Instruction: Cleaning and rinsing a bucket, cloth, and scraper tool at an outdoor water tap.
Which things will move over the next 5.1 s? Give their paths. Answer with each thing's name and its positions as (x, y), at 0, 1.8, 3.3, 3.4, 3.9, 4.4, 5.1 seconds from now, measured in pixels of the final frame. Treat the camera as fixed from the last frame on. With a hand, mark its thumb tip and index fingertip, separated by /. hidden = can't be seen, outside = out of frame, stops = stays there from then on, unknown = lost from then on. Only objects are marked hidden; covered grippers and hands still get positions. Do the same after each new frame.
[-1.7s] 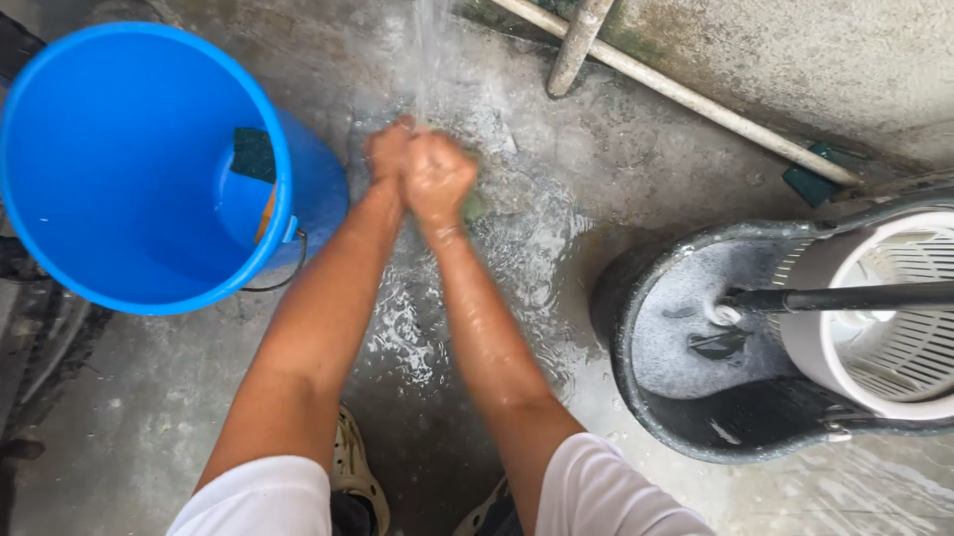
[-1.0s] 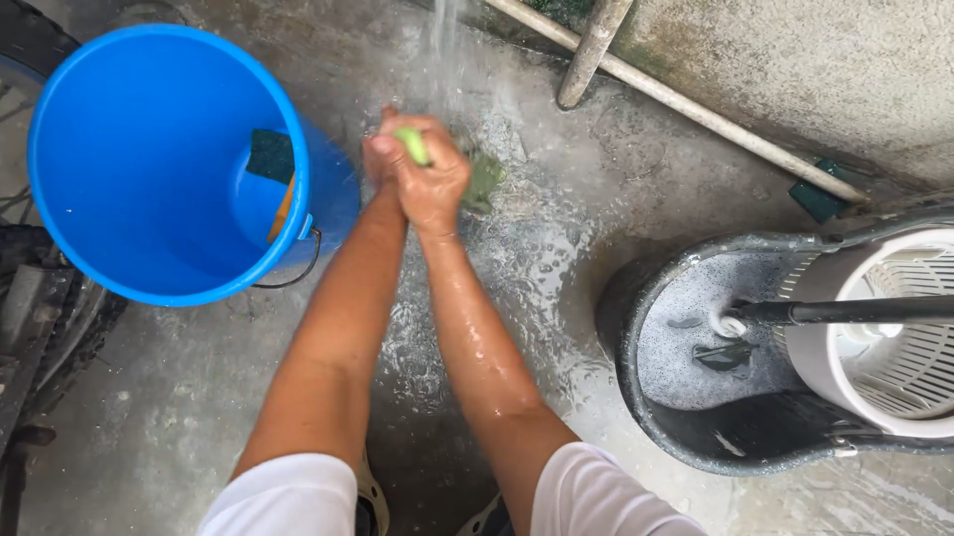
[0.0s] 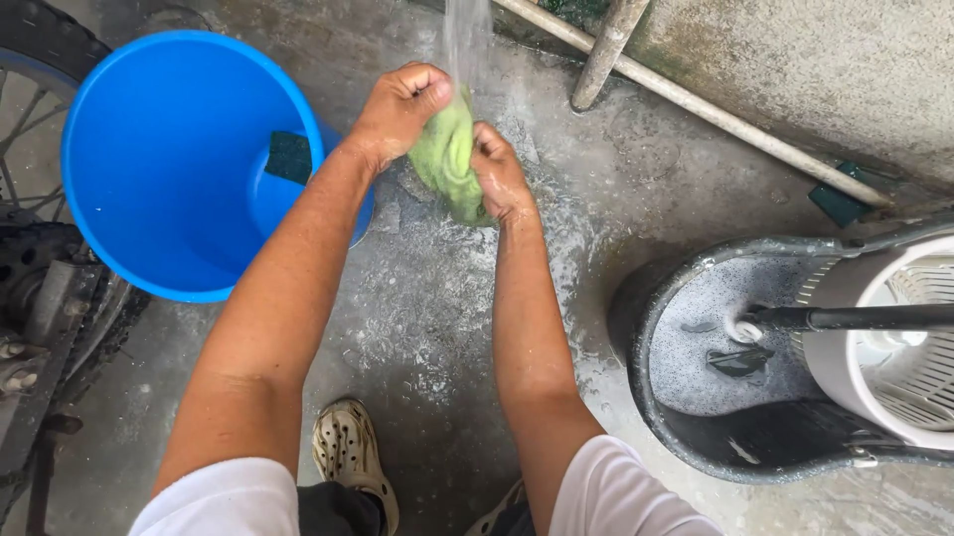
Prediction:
light green cloth: (449, 158) (472, 145) (523, 148) (503, 161) (508, 171) (533, 180) (539, 183)
left hand: (453, 89)/(452, 95) (447, 88)/(449, 89) (505, 101)/(546, 127) (492, 111)/(519, 124) (477, 127)/(513, 140) (533, 118)/(542, 127) (533, 130)/(546, 141)
right hand: (455, 149)/(449, 127) (498, 111)/(506, 83) (532, 60)/(538, 67) (478, 68)/(495, 79) (466, 106)/(496, 133) (513, 63)/(517, 91) (529, 67)/(529, 97)

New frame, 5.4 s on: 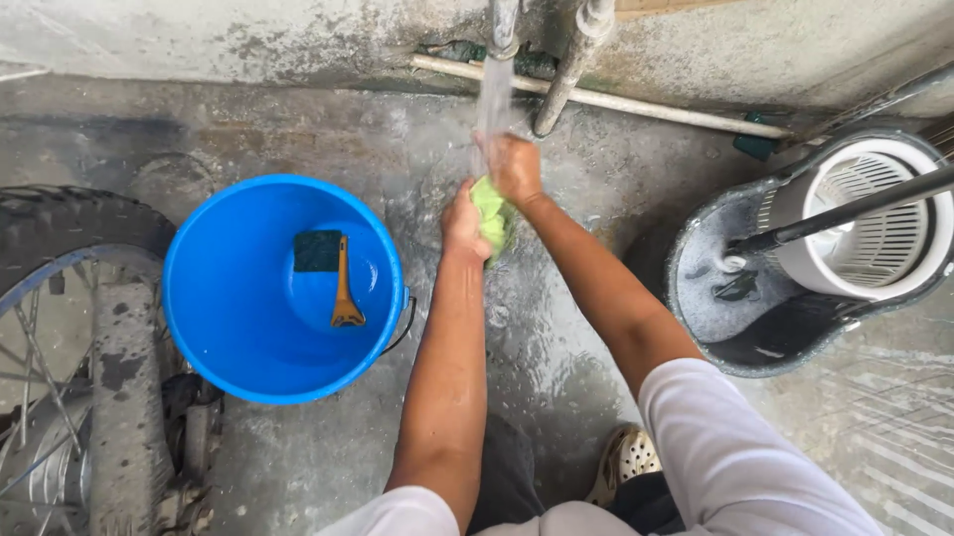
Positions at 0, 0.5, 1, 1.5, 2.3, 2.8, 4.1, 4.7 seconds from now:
light green cloth: (490, 213) (485, 243) (500, 209) (508, 205) (484, 241) (488, 202) (485, 205) (502, 219)
left hand: (466, 180)/(480, 188) (464, 184)/(449, 189) (484, 176)/(480, 183) (465, 181)/(475, 186) (456, 170)/(469, 169) (464, 166)/(448, 159) (477, 168)/(486, 164) (477, 166)/(490, 176)
right hand: (481, 141)/(480, 152) (437, 208)/(460, 216) (475, 144)/(483, 159) (462, 156)/(474, 178) (436, 185)/(447, 193) (503, 174)/(515, 168) (482, 135)/(473, 136) (459, 147)/(465, 143)

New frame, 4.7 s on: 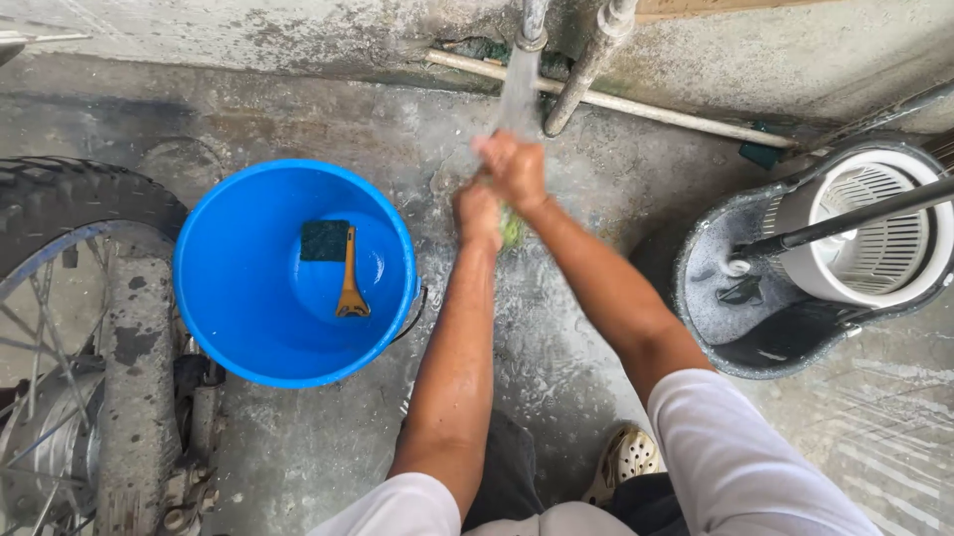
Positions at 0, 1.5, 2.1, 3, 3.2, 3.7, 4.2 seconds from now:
light green cloth: (508, 225) (503, 202) (504, 242) (501, 208) (486, 196) (478, 211) (503, 206)
left hand: (484, 170)/(497, 181) (477, 150)/(488, 177) (491, 170)/(499, 174) (518, 176)/(520, 175) (473, 152)/(482, 150) (478, 178)/(485, 185) (467, 154)/(498, 167)
right hand: (469, 151)/(475, 148) (493, 138)/(488, 145) (455, 182)/(479, 192) (488, 115)/(494, 121) (498, 183)/(477, 177) (469, 172)/(481, 199) (505, 148)/(510, 143)

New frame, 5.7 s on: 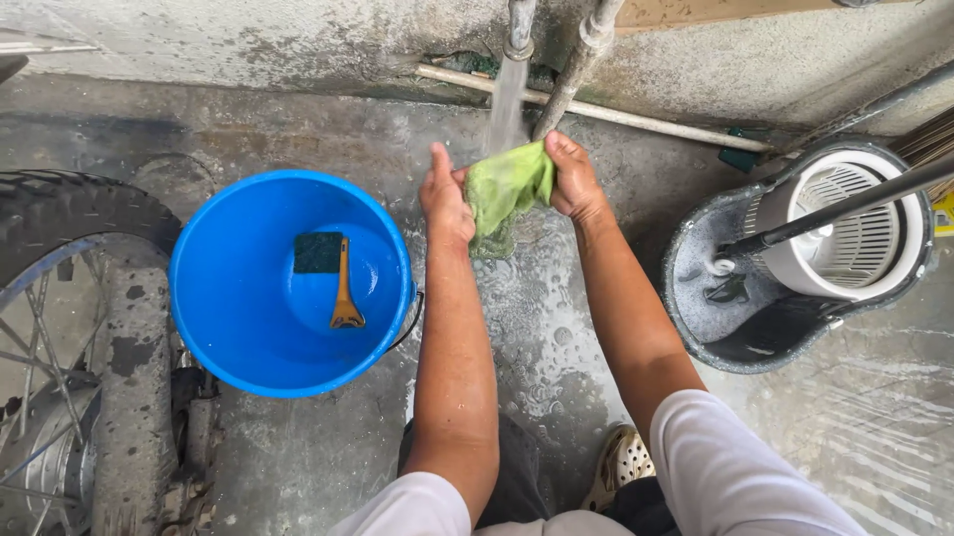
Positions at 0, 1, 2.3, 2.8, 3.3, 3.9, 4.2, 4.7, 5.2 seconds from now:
light green cloth: (505, 191) (525, 199) (472, 234) (509, 214) (504, 248) (507, 234) (504, 215) (509, 202) (490, 194)
left hand: (431, 151)/(454, 159) (498, 161)/(487, 140) (466, 194)/(475, 203) (493, 184)/(496, 186) (486, 195)/(487, 199) (487, 185)/(492, 189) (489, 179)/(489, 179) (490, 165)/(502, 171) (463, 156)/(473, 171)
right hand: (544, 137)/(532, 147) (556, 136)/(540, 146) (487, 162)/(492, 174) (502, 158)/(500, 153) (482, 156)/(488, 181) (482, 145)/(490, 175) (487, 146)/(486, 148) (501, 139)/(500, 129) (492, 194)/(490, 165)

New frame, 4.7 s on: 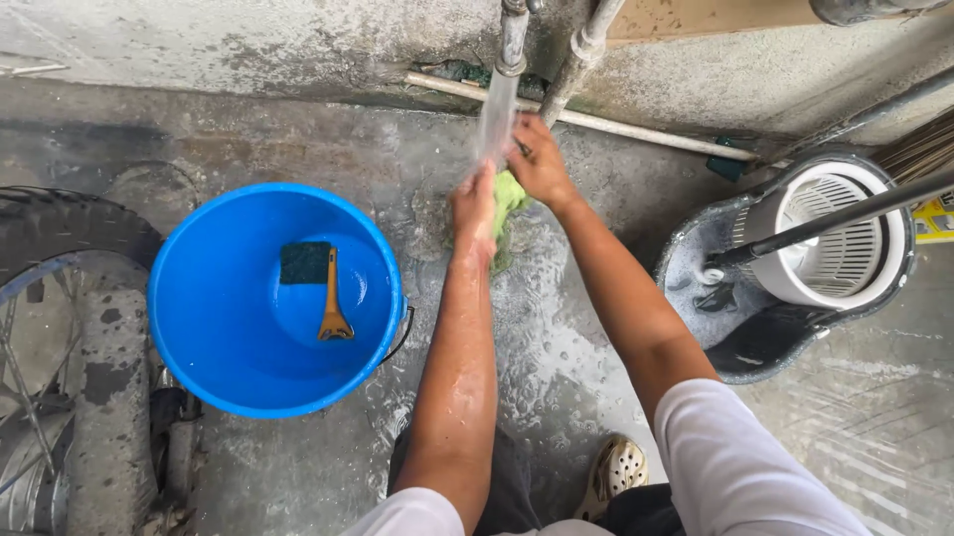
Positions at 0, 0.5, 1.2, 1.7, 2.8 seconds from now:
light green cloth: (505, 205) (486, 197) (482, 203) (488, 203) (487, 240)
left hand: (486, 167)/(499, 173) (460, 159)/(469, 174) (476, 182)/(483, 181) (461, 173)/(480, 177) (430, 202)/(458, 214)
right hand: (498, 142)/(497, 132) (488, 197)/(486, 167) (463, 198)/(468, 200) (481, 155)/(488, 165) (470, 147)/(482, 168)

